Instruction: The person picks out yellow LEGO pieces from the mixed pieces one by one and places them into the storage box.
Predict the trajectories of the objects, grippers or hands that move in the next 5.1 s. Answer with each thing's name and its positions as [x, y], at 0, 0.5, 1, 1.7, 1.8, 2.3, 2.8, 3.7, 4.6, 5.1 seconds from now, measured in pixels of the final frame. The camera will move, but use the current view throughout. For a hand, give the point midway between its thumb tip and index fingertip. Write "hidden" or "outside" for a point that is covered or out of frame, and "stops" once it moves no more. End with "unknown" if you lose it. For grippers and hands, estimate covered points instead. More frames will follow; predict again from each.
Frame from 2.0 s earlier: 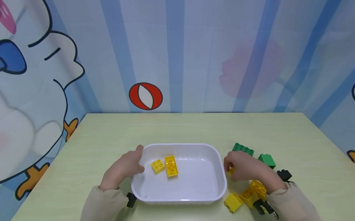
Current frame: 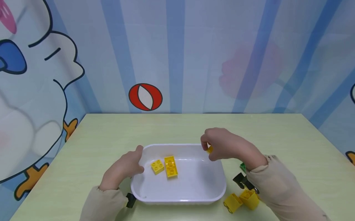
small flat yellow square LEGO piece: [210, 150] [194, 148] [187, 153] [182, 158] [182, 159] [181, 161] [180, 163] [179, 166] stops
right hand: [206, 151] [192, 151] [185, 154] [181, 158] [181, 158] [181, 160] [181, 161] [181, 164] stops

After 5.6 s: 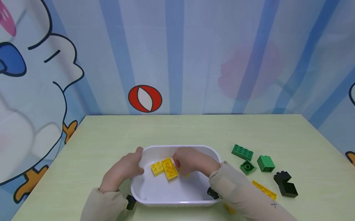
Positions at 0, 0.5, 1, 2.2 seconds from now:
right hand: [181, 165] [182, 162] [184, 159] [211, 148]

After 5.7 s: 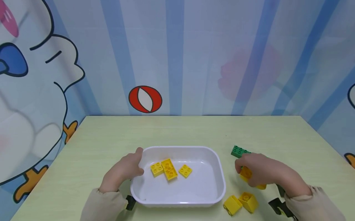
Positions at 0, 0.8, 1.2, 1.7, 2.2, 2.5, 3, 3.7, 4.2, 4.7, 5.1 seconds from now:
long yellow 2x4 LEGO brick: [252, 178] [225, 166] [212, 165] [195, 170] [176, 176] [170, 180] [166, 184] [162, 190] [161, 192] [161, 194] [161, 195]
right hand: [239, 174] [215, 163] [204, 163] [188, 170] [171, 173] [166, 176] [161, 181] [157, 187] [155, 189] [156, 192] [155, 194]

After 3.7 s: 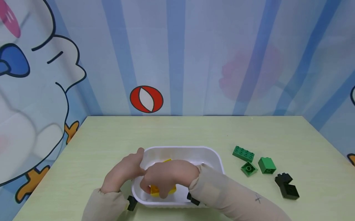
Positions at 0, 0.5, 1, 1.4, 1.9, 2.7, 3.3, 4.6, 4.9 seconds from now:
right hand: [158, 187] [156, 190] [157, 193] [157, 194] [158, 191] [159, 185] [168, 178] [218, 171] [227, 174]

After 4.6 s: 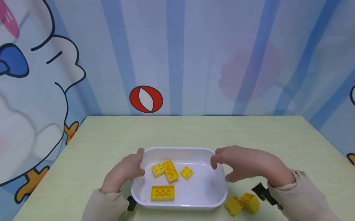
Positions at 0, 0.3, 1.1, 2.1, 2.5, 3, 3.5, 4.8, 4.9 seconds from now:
tall yellow 2x2 LEGO brick: [234, 206] [234, 206] [234, 206] [232, 205] [232, 205] [235, 203] [241, 199] [236, 177] [233, 176]
right hand: [217, 170] [227, 174] [235, 195] [227, 198] [225, 198] [229, 196] [236, 194] [231, 172] [229, 171]

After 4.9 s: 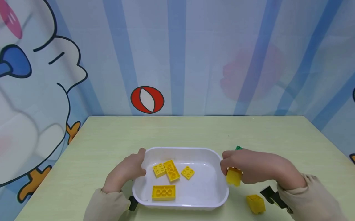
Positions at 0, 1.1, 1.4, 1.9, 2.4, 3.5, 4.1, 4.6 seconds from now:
tall yellow 2x2 LEGO brick: [234, 176] [200, 182] [194, 184] [191, 187] [190, 188] [186, 193] stops
right hand: [230, 172] [198, 176] [193, 179] [190, 181] [189, 183] [185, 185] stops

